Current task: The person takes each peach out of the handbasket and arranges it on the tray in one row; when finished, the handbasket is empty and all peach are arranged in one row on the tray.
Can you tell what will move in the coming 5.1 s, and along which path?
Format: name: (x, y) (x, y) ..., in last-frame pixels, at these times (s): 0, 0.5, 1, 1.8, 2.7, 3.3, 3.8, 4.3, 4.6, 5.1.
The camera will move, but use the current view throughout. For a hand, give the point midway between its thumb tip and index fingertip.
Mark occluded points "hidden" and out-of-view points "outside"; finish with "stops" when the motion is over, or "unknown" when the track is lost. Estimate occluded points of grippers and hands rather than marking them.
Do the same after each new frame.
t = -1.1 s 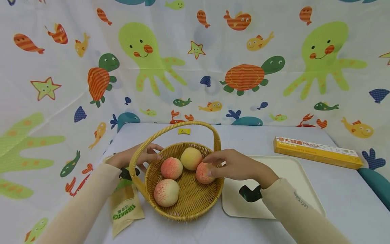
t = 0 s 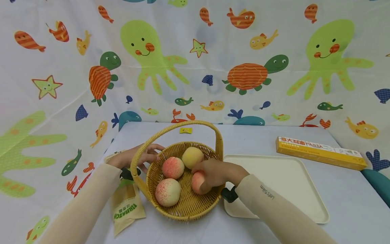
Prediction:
pink speckled peach: (201, 182) (199, 186) (212, 176) (242, 168) (239, 173) (237, 173) (236, 176) (242, 178) (242, 177) (239, 176)
right hand: (192, 185) (191, 188) (204, 175) (237, 163) (233, 169) (233, 167) (232, 173) (238, 174) stops

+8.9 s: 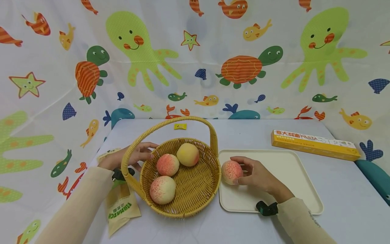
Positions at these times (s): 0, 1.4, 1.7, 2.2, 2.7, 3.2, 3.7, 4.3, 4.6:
cream and pink speckled peach: (163, 190) (163, 190) (163, 190) (163, 190) (163, 190) (162, 191) (167, 195) (189, 175) (202, 170)
left hand: (153, 152) (152, 154) (151, 154) (151, 154) (149, 155) (149, 162) stops
right hand: (229, 171) (230, 168) (217, 163) (168, 181) (156, 187) (155, 190) (160, 196) (182, 176) (195, 170)

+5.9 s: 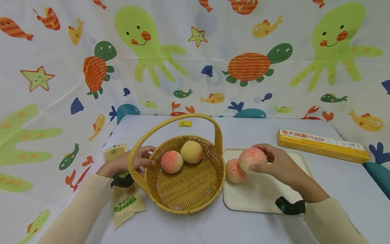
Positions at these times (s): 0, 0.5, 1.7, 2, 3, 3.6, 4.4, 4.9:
cream and pink speckled peach: (253, 161) (259, 162) (258, 167) (258, 169) stops
right hand: (247, 157) (254, 159) (253, 165) stops

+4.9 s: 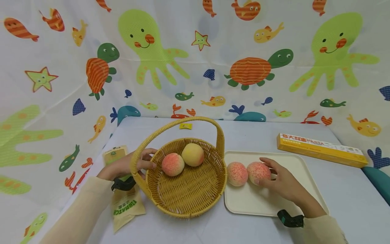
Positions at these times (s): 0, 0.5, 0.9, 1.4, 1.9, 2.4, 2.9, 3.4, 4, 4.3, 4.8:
yellow peach: (193, 155) (193, 155) (193, 155) (192, 154) (191, 156) (193, 164) (196, 166) (201, 166) (216, 167) (229, 166) (253, 164)
right hand: (255, 170) (237, 160) (197, 157) (185, 152) (183, 156) (186, 161) (188, 166) (194, 166) (210, 167) (223, 166) (248, 162)

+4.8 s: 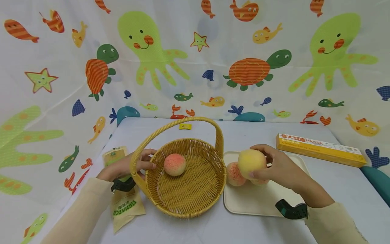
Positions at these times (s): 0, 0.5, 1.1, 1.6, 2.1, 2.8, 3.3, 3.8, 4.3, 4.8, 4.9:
yellow peach: (252, 164) (273, 163) (282, 167) (282, 169) (281, 171) stops
right hand: (247, 161) (267, 159) (278, 163) (278, 165) (275, 166) stops

